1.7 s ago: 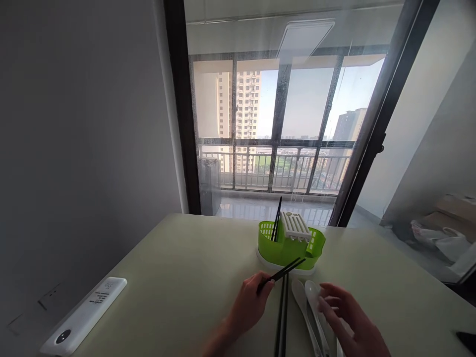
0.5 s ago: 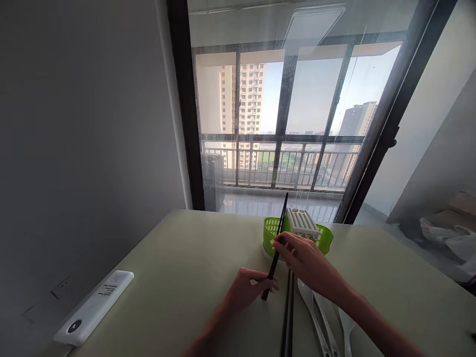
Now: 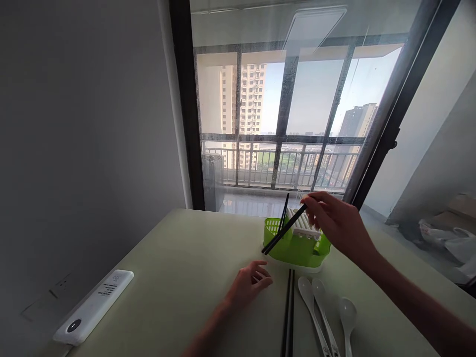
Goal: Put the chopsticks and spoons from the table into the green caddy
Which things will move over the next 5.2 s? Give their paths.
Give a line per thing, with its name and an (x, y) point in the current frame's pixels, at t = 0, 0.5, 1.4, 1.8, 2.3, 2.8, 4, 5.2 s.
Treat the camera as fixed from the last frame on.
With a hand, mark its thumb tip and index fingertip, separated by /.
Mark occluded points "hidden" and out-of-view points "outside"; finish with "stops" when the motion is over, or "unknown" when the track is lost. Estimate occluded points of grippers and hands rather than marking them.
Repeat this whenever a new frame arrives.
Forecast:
pair of black chopsticks: (285, 229) (280, 218) stops
pair of black chopsticks: (289, 313) (289, 313) (289, 313) (289, 305) (277, 302) (269, 296) (275, 261) (280, 219)
left hand: (272, 281)/(270, 266) (269, 276)/(270, 274) (269, 276)/(270, 278) (270, 275)/(270, 279) (272, 275)/(274, 289) (269, 271)/(275, 283) (276, 278)/(281, 276) (263, 264)/(265, 270)
right hand: (306, 202)/(302, 209) (286, 192)/(286, 198) (298, 323)/(295, 329) (289, 337)/(294, 346) (277, 344)/(288, 351) (274, 326)/(282, 338) (269, 249)/(273, 257) (280, 195)/(280, 203)

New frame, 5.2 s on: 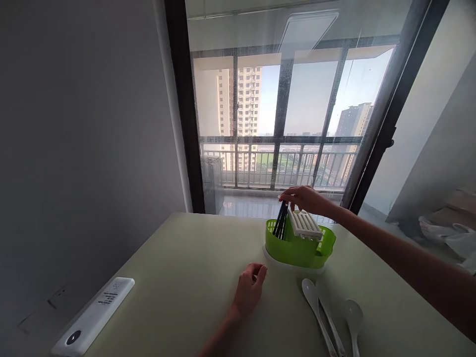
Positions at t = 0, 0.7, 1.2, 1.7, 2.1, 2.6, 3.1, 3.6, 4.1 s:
white spoon: (316, 311) (316, 311) (316, 311) (316, 311) (318, 322) (288, 293) (293, 220) (283, 235) (286, 237)
left hand: (266, 266)/(268, 272) (268, 270)/(271, 278) (271, 272)/(273, 281) (270, 272)/(273, 282) (271, 273)/(274, 282) (271, 272)/(273, 282) (271, 273)/(273, 282) stops
right hand: (281, 196)/(281, 204) (281, 206)/(279, 205) (320, 295)/(304, 277) (302, 287)/(298, 286) (302, 284)/(299, 284) (285, 262)/(283, 265) (292, 213)/(290, 212) (292, 235)/(283, 237) (328, 274)/(323, 266)

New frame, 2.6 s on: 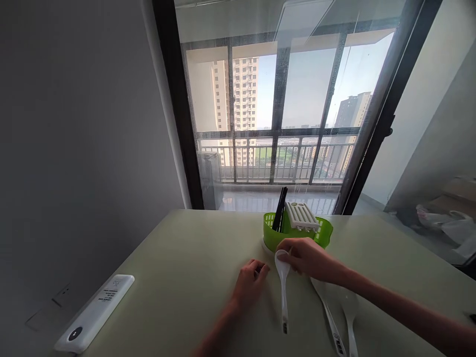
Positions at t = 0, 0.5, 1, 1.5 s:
white spoon: (283, 286) (288, 213) (279, 228) (283, 230)
right hand: (281, 255)/(280, 258) (288, 206)/(286, 205) (288, 228)/(280, 231) (324, 265)/(319, 257)

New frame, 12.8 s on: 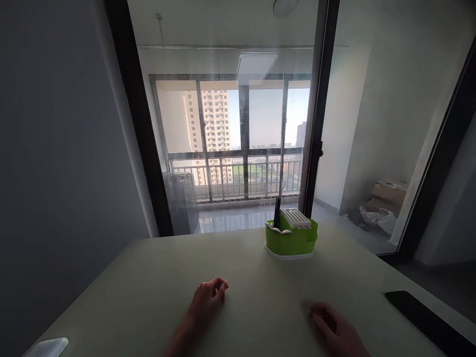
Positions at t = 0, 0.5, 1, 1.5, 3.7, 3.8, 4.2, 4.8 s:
right hand: (315, 314)/(310, 314) (304, 280)/(303, 278) (305, 279)/(317, 265) (303, 261)/(305, 245) unknown

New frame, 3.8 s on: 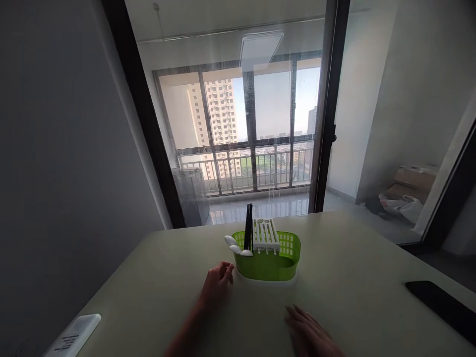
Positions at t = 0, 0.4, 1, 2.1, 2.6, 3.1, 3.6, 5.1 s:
pair of black chopsticks: (248, 228) (248, 228) (248, 228) (248, 228) (248, 228) (248, 228) (248, 226) (166, 295)
pair of black chopsticks: (250, 228) (250, 228) (250, 228) (250, 228) (250, 228) (250, 228) (250, 226) (176, 291)
pair of black chopsticks: (247, 228) (247, 228) (247, 228) (247, 228) (247, 228) (247, 228) (247, 226) (157, 301)
left hand: (233, 265)/(234, 273) (234, 266)/(235, 274) (234, 264)/(235, 272) (236, 263)/(236, 271) (235, 263)/(235, 270) (217, 224)/(221, 228) (258, 213)/(254, 216) (197, 246)/(188, 247)

